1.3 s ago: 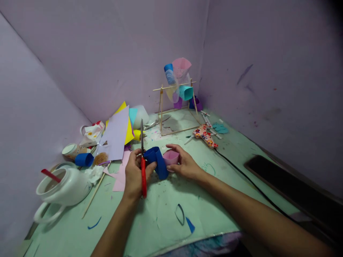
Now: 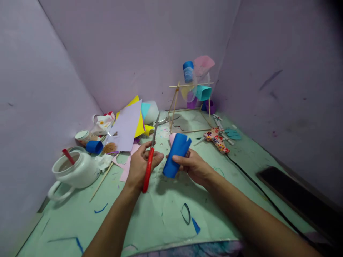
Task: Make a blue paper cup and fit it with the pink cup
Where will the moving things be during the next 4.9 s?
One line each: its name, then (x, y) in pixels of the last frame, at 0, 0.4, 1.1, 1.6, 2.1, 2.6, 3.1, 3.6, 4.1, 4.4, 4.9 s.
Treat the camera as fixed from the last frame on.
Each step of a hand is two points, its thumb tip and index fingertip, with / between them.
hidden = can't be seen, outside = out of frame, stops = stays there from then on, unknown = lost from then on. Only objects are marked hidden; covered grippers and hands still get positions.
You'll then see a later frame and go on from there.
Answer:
blue paper tube: (177, 155) (177, 150) (188, 153) (191, 148) (189, 152) (192, 155) (192, 158) (183, 164) (180, 164) (180, 164) (174, 156)
red and yellow scissors: (152, 152) (155, 154) (157, 157) (162, 164) (163, 167) (163, 169) (161, 167) (141, 162) (139, 163) stops
left hand: (166, 156)/(156, 144) (169, 159)/(158, 147) (166, 158)/(162, 153) (163, 174)/(169, 156) (160, 172)/(168, 163) (161, 173)/(169, 170) (164, 167)/(165, 169) (140, 163)/(139, 157) (172, 172)/(176, 165) (169, 169)/(173, 172) (162, 159)/(159, 160)
right hand: (170, 159)/(170, 152) (185, 147)/(191, 131) (183, 151)/(178, 146) (187, 148)/(183, 141) (184, 152)/(180, 148) (186, 151)/(187, 153) (183, 152)/(184, 154) (178, 166)/(175, 159) (175, 172)/(169, 157) (175, 174)/(168, 155) (200, 132)/(191, 138)

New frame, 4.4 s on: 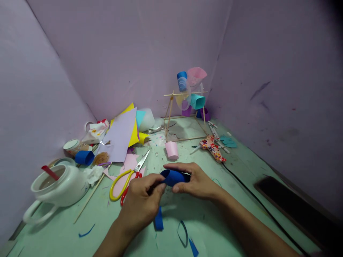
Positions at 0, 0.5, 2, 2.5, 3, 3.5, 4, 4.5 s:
blue paper tube: (175, 178) (169, 169) (174, 161) (183, 151) (179, 154) (172, 163) (168, 166) (169, 166)
left hand: (163, 184)/(168, 187) (156, 173)/(153, 173) (155, 169)/(152, 176) (203, 248)/(193, 229) unknown
right hand: (170, 190)/(163, 168) (195, 143)/(186, 148) (176, 164)/(180, 167) (185, 154)/(187, 157) (182, 158)/(184, 162) (177, 164)/(181, 172) (171, 170)/(180, 178) (172, 171)/(178, 178)

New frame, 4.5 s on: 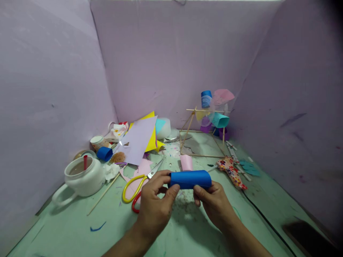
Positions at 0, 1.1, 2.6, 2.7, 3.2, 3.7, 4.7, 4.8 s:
blue paper tube: (190, 179) (188, 182) (184, 178) (184, 177) (184, 177) (176, 172) (183, 183) (183, 183)
left hand: (176, 184)/(178, 184) (177, 184)/(178, 193) (176, 177)/(171, 175) (177, 177)/(172, 174) (179, 179)/(173, 174) (170, 173)/(165, 170) (174, 183)/(175, 191) (174, 184)/(174, 192)
right hand: (192, 185)/(195, 194) (191, 187)/(190, 186) (192, 182)/(190, 184) (191, 182)/(189, 185) (192, 184)/(190, 181) (206, 180)/(208, 173) (189, 178)/(187, 185) (188, 178)/(187, 185)

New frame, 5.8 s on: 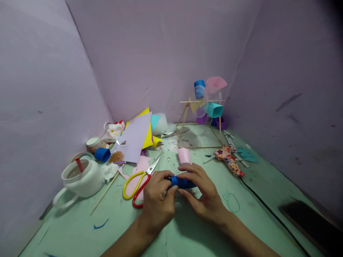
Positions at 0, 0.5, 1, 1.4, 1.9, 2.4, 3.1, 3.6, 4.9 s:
blue paper tube: (182, 183) (183, 185) (182, 185) (176, 171) (182, 176) (190, 171) (188, 174) (186, 173) (180, 168)
left hand: (173, 184)/(177, 188) (175, 187)/(179, 194) (175, 187)/(180, 193) (167, 174)/(165, 181) (172, 179)/(173, 185) (159, 173)/(162, 172) (171, 180)/(171, 179) (175, 178)/(176, 190) (166, 172)/(162, 175)
right hand: (182, 188)/(179, 177) (179, 191)/(177, 178) (180, 192)/(176, 179) (190, 173)/(193, 164) (181, 185)/(182, 185) (191, 173)/(188, 169) (186, 179)/(186, 178) (185, 179)/(188, 182) (190, 181)/(190, 165)

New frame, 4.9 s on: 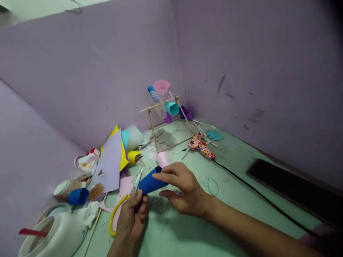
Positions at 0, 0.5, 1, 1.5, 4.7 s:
left hand: (145, 190)/(142, 195) (147, 190)/(142, 196) (146, 189)/(142, 197) (147, 190)/(143, 198) (136, 191)/(134, 194)
right hand: (161, 192)/(154, 178) (159, 191)/(157, 178) (160, 187)/(162, 186) (163, 178)/(168, 173) (161, 186)/(158, 188)

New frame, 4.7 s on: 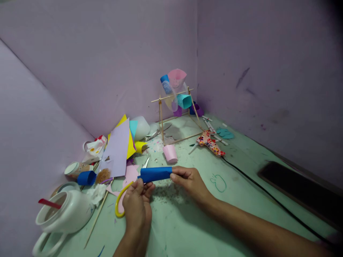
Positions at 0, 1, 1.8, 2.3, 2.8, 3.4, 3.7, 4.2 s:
blue paper tube: (156, 174) (162, 175) (162, 173) (163, 175) (164, 174) (170, 169) (168, 173) (166, 175)
left hand: (142, 178)/(141, 181) (152, 195)/(135, 178) (145, 181)/(151, 186) (150, 184)/(151, 194) (151, 183)/(153, 194) (143, 186)/(146, 180) (155, 189)/(154, 182) (161, 186)/(162, 184)
right hand: (169, 175)/(166, 177) (172, 171)/(172, 172) (174, 167)/(182, 176) (173, 166)/(180, 176) (167, 183)/(167, 173) (172, 174)/(173, 164) (170, 178)/(172, 166) (167, 182)/(171, 170)

